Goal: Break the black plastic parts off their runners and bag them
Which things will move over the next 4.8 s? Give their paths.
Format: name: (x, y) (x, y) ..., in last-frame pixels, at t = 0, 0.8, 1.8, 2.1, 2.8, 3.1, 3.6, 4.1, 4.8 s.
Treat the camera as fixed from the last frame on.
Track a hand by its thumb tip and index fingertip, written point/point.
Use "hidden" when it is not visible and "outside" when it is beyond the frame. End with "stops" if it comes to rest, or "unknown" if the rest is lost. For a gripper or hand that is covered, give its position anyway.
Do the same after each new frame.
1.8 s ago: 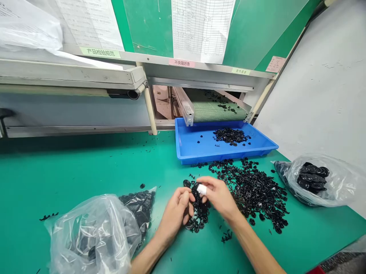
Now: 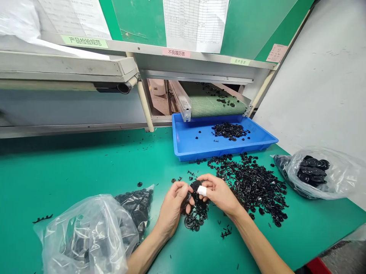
handful of black plastic discs: (185, 203) (188, 213) (184, 204) (195, 210) (200, 215) (199, 216) (198, 214) (168, 192) (190, 213)
black plastic disc with runner: (196, 186) (195, 198) hidden hidden hidden hidden hidden hidden hidden
left hand: (187, 185)/(190, 190) (192, 188)/(193, 202) (190, 187)/(190, 190) (208, 205)/(207, 200) (208, 210)/(211, 208) (207, 213)/(212, 207) (209, 208)/(209, 210) (166, 173)/(169, 179) (199, 191)/(199, 199)
right hand: (199, 190)/(195, 183) (198, 200)/(187, 197) (209, 203)/(202, 207) (213, 203)/(207, 204) (217, 212)/(203, 204) (211, 209)/(204, 206) (214, 201)/(208, 204) (194, 186)/(185, 186) (213, 200)/(200, 206)

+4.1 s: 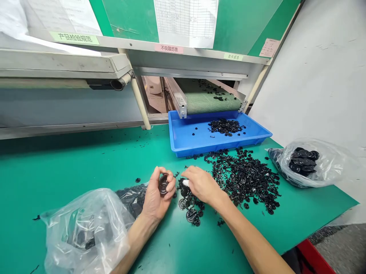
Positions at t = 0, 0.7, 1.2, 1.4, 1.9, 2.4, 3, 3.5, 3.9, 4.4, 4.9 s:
handful of black plastic discs: (164, 185) (186, 204) (189, 202) (191, 202) (194, 201) (165, 190) (166, 195) (181, 209) (184, 207) (187, 205) (182, 197)
black plastic disc with runner: hidden hidden hidden hidden hidden hidden hidden (193, 193) (190, 201) (192, 196) hidden
left hand: (161, 167)/(165, 173) (194, 184)/(195, 191) (194, 195)/(198, 196) (196, 198)/(200, 191) (195, 192)/(198, 185) (165, 172)/(167, 178) (170, 174)/(174, 181) (191, 188)/(189, 197) (191, 188)/(187, 202) (192, 187)/(190, 204) (186, 180)/(190, 179)
right hand: (191, 180)/(182, 180) (207, 191)/(195, 197) (195, 196)/(194, 194) (196, 191)/(195, 191) (201, 186)/(196, 186) (191, 190)/(185, 192) (195, 188)/(185, 189) (200, 195)/(192, 198) (202, 198)/(192, 203) (196, 194)/(187, 193) (208, 188)/(199, 187)

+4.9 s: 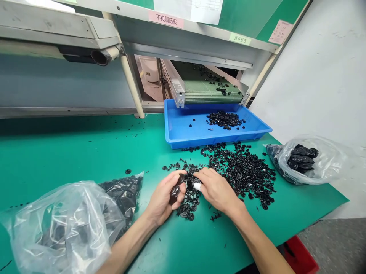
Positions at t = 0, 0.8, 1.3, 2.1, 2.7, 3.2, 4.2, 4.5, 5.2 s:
handful of black plastic discs: (175, 191) (184, 196) (183, 197) (180, 201) (162, 189) (185, 240) (159, 196) (147, 182) (163, 204)
black plastic disc with runner: (195, 180) (194, 188) (191, 187) (190, 185) (164, 170) hidden hidden hidden hidden
black plastic disc with runner: hidden hidden hidden hidden hidden (201, 219) (164, 186) (152, 183) hidden
left hand: (181, 173)/(185, 172) (198, 190)/(198, 193) (194, 188)/(195, 192) (193, 186)/(193, 193) (171, 173)/(173, 169) (204, 222)/(206, 234) (171, 177)/(173, 185) (147, 165)/(151, 167) (176, 180)/(177, 186)
right hand: (204, 183)/(194, 181) (200, 188)/(193, 186) (197, 184)/(192, 186) (197, 187)/(191, 184) (207, 185)/(194, 183) (206, 221)/(201, 214) (208, 208)/(195, 204) (177, 207)/(171, 209) (194, 188)/(190, 194)

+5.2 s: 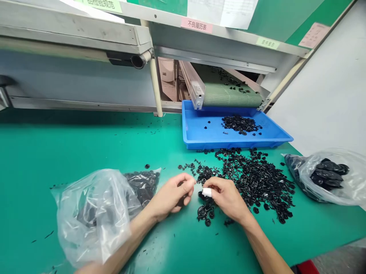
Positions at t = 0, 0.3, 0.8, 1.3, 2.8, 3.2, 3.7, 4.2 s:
handful of black plastic discs: (181, 200) (194, 205) hidden hidden (186, 192) (192, 200) (193, 201) (203, 214)
black plastic disc with runner: hidden hidden hidden hidden (207, 207) (214, 205) stops
left hand: (195, 179)/(195, 185) (209, 198)/(205, 206) (205, 204)/(201, 212) (208, 201)/(206, 210) (189, 173)/(190, 184) (200, 185)/(201, 192) (202, 183)/(198, 192) (215, 200)/(210, 214)
right hand: (209, 189)/(205, 194) (211, 188)/(204, 185) (210, 198)/(206, 196) (213, 191)/(206, 200) (214, 213)/(205, 213) (230, 203)/(221, 201) (222, 205)/(219, 210) (221, 210)/(214, 208)

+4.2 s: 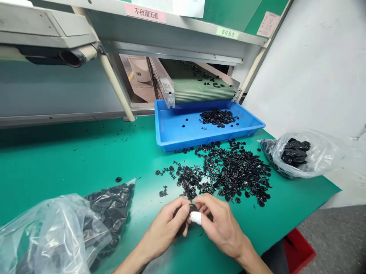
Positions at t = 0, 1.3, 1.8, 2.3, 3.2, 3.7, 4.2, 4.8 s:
handful of black plastic discs: (181, 222) (152, 196) (156, 198) (162, 200) (173, 205) (169, 223) (174, 218) (164, 209)
black plastic disc with runner: hidden hidden hidden hidden (183, 195) (186, 203) (187, 201) (172, 189)
left hand: (192, 204)/(190, 220) (156, 178)/(156, 180) (161, 179)/(161, 181) unknown
right hand: (201, 213)/(192, 212) (189, 189)/(186, 191) (182, 192)/(181, 186) (188, 194)/(185, 188) (186, 195)/(181, 200) (197, 207)/(185, 205) (194, 203)/(180, 206) (194, 176)/(190, 175)

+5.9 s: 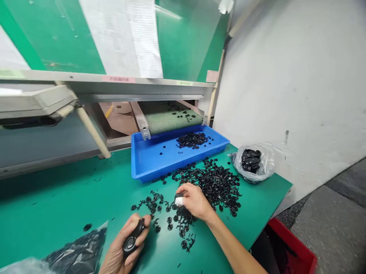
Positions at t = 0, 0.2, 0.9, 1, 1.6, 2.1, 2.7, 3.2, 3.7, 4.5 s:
handful of black plastic discs: (133, 238) (146, 236) (208, 223) (214, 220) (225, 206) (248, 174) hidden hidden hidden hidden
black plastic disc with runner: (179, 196) (187, 203) (213, 204) (218, 203) (226, 193) (251, 165) hidden hidden hidden hidden
left hand: (144, 219)/(139, 225) (158, 219)/(156, 214) (215, 199)/(211, 212) (221, 199)/(216, 211) (227, 187)/(225, 199) (252, 161)/(249, 171) (264, 151)/(260, 147) (246, 173)/(253, 169) (117, 202)/(121, 198) unknown
right hand: (183, 201)/(176, 196) (188, 207)/(182, 202) (217, 209)/(211, 205) (220, 208)/(216, 204) (232, 189)/(225, 186) (241, 183)/(235, 181) (244, 183)/(238, 180) (237, 183)/(233, 176) (216, 179)/(211, 174) (216, 169)/(209, 164)

